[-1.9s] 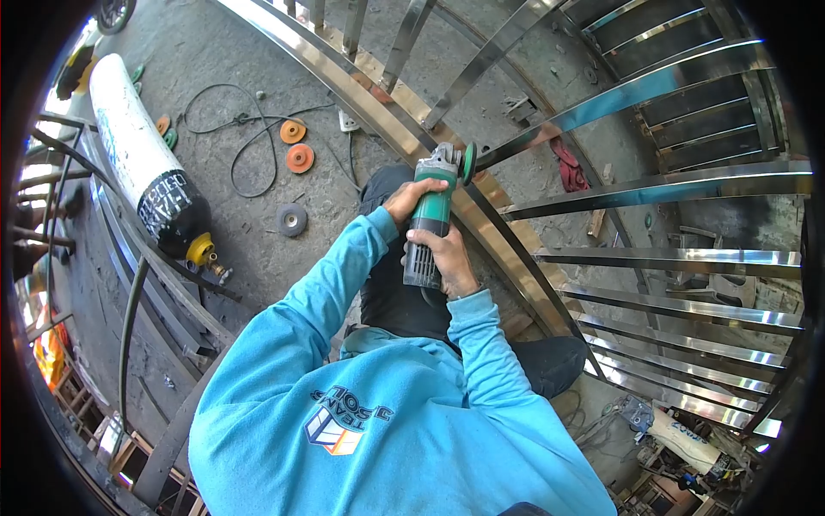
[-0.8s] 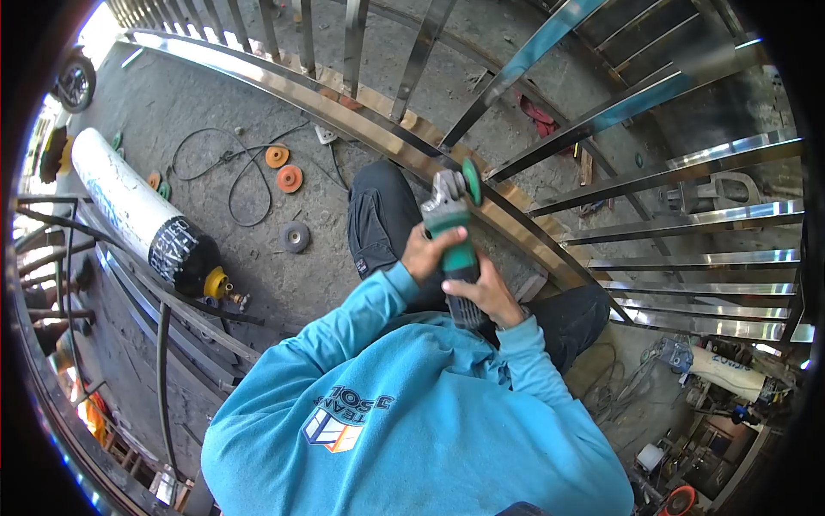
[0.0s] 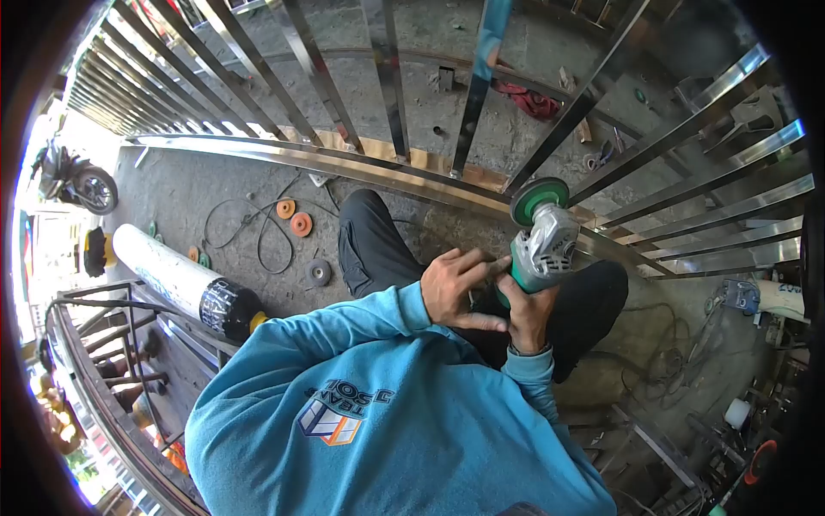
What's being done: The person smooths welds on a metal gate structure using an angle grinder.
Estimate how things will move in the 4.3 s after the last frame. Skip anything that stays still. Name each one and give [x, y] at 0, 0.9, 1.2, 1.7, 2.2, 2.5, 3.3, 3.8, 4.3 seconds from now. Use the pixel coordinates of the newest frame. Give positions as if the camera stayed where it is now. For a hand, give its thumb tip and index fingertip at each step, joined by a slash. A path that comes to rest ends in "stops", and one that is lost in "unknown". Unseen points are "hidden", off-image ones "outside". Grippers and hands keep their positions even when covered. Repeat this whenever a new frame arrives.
green angle grinder: [532, 262] [519, 257] [503, 250] [407, 232] [395, 236] [379, 238] [381, 245] [435, 238] [426, 242]
green polishing compound bar: hidden hidden hidden [316, 206] [317, 137] [356, 143] [358, 170] [344, 218] hidden
left hand: [498, 333]/[509, 254] [501, 333]/[512, 300] [486, 339]/[495, 295] [304, 198]/[314, 187] [300, 128]/[326, 122] [348, 143]/[364, 132] [350, 174]/[358, 162] [344, 227]/[364, 219] [387, 317]/[408, 294]
right hand: [502, 277]/[517, 256] [528, 247]/[504, 245] [508, 241]/[484, 240] [403, 233]/[391, 218] [378, 246]/[399, 218] [365, 229]/[433, 209] [362, 243]/[420, 210] [436, 226]/[438, 210] [435, 227]/[426, 226]

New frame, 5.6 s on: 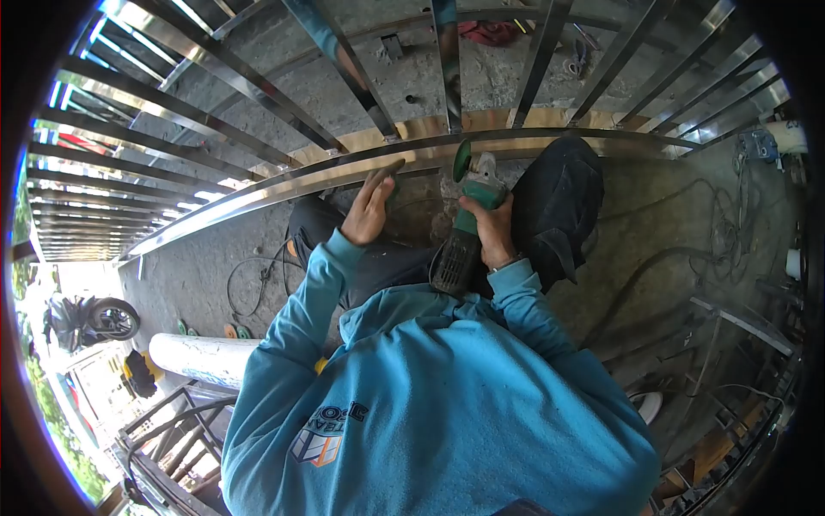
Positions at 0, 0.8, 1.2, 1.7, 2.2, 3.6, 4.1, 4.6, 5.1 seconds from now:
green polishing compound bar: [388, 193] [434, 163] [430, 164] [434, 162] [428, 171] hidden [408, 184] [448, 163] [452, 162]
left hand: [396, 181]/[395, 161] [446, 157]/[442, 151] [446, 162]/[437, 159] [449, 160]/[439, 149] [433, 168]/[429, 159] [450, 297]/[463, 255] [422, 205]/[418, 158] [459, 174]/[451, 154] [462, 173]/[454, 155]
right hand: [460, 200]/[488, 186] [461, 198]/[489, 184] [461, 200]/[489, 186] [459, 201]/[488, 185] [461, 199]/[490, 184] [478, 198]/[484, 189] [470, 197]/[492, 188] stops

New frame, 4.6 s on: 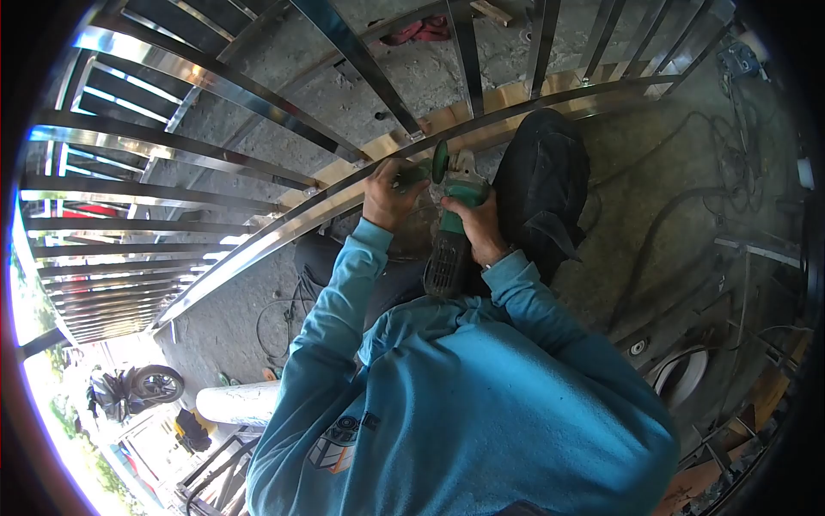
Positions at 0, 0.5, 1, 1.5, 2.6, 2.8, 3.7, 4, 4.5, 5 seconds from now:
green angle grinder: [455, 215] [455, 216] [452, 217] [454, 216] [473, 213] [467, 209] [478, 202] [459, 175] [460, 160] [461, 157]
green polishing compound bar: [412, 174] [418, 172] [416, 170] [425, 154] [447, 287] [456, 290] hidden hidden hidden hidden
left hand: [427, 181]/[413, 165] [431, 179]/[418, 164] [425, 180]/[421, 161] [433, 163]/[431, 142] [471, 304]/[449, 271] [476, 301]/[456, 270] [502, 307]/[476, 248] [505, 280]/[480, 237] [514, 243]/[461, 172] [508, 219]/[459, 165]
right hand: [442, 201]/[468, 183] [442, 203]/[467, 184] [441, 202]/[467, 185] [441, 203]/[467, 185] [490, 185]/[472, 193] [480, 185]/[468, 194] [487, 172]/[479, 179] [467, 146]/[462, 156] [455, 134]/[457, 148] [452, 134]/[459, 147]

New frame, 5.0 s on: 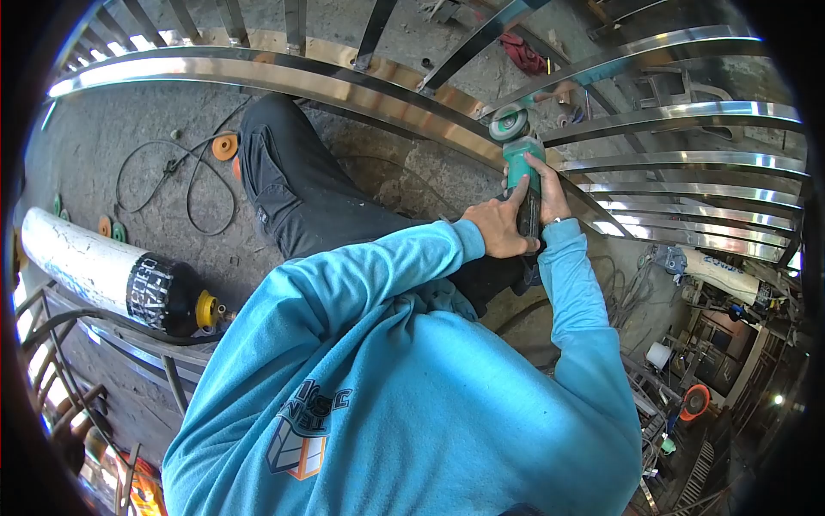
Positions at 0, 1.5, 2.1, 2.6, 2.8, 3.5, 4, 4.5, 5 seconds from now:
green angle grinder: [522, 174] [522, 170] [530, 181] [528, 174] [530, 175] [525, 179] [526, 183] [531, 199] [510, 198]
left hand: [537, 247]/[517, 178] [549, 220]/[512, 177] [543, 248]/[515, 186] [542, 245]/[506, 183] [538, 237]/[504, 177] [536, 243]/[505, 186] [533, 245]/[500, 190] [525, 249]/[501, 199] [509, 261]/[483, 195]
right hand: [529, 153]/[511, 160] [525, 149]/[512, 161] [531, 157]/[521, 165] [526, 149]/[516, 153] [525, 147]/[515, 153] [521, 148]/[513, 148] [521, 154]/[515, 152] [538, 171]/[532, 165] [515, 173]/[507, 169]

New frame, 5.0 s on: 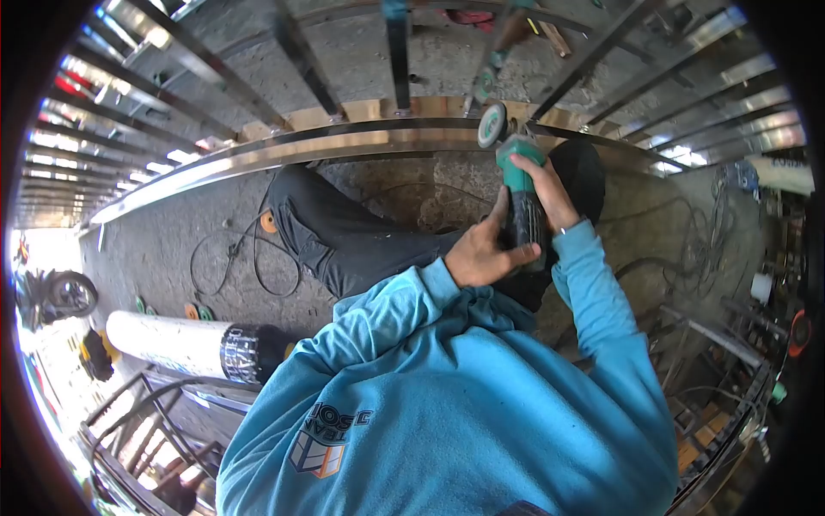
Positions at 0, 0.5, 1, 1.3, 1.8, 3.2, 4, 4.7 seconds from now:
green angle grinder: [518, 182] [462, 153] [453, 148] [450, 145] [457, 137] [444, 149] [411, 158] [435, 217]
left hand: [532, 249]/[491, 190] [489, 222]/[440, 167] [484, 212]/[435, 164] [476, 203]/[437, 163] [485, 206]/[442, 152] [450, 208]/[427, 159] [374, 210]/[388, 154] [426, 308]/[414, 212]
right hand: [513, 154]/[509, 153] [449, 130]/[449, 133] [443, 124]/[450, 141] [438, 118]/[447, 130] [449, 112]/[451, 128] [434, 116]/[439, 127] [412, 126]/[433, 130] [435, 186]/[443, 185]

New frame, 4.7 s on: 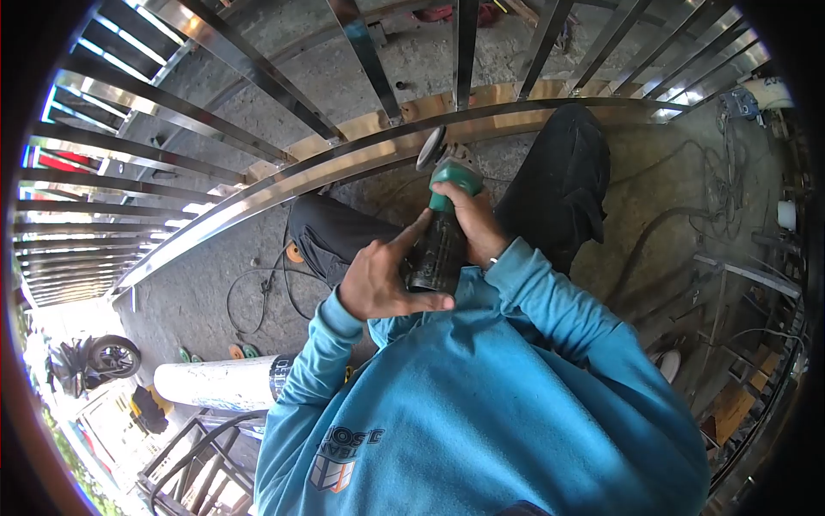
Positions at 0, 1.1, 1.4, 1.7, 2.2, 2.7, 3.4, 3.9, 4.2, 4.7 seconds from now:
green angle grinder: [445, 213] [474, 210] [462, 215] [462, 214] [462, 217] [461, 218] [459, 218] [462, 216] stops
green polishing compound bar: hidden [388, 195] [424, 166] [427, 166] [414, 166] [414, 167] [420, 173] [409, 180] [391, 216] [454, 280]
left hand: [451, 303]/[422, 213] [382, 172]/[389, 173] [441, 162]/[422, 157] [450, 166]/[431, 157] [430, 159]/[411, 157] [434, 162]/[415, 157] [439, 166]/[423, 160] [428, 171]/[416, 169] [381, 199]/[391, 197] [476, 296]/[467, 230]
right hand: [438, 184]/[449, 182] [470, 192]/[458, 183] [454, 202]/[459, 187] [452, 201]/[459, 184] [453, 199]/[460, 183] [452, 201]/[459, 185] [450, 202]/[461, 185] [453, 201]/[461, 182] [458, 198]/[454, 193] [464, 197]/[450, 203]

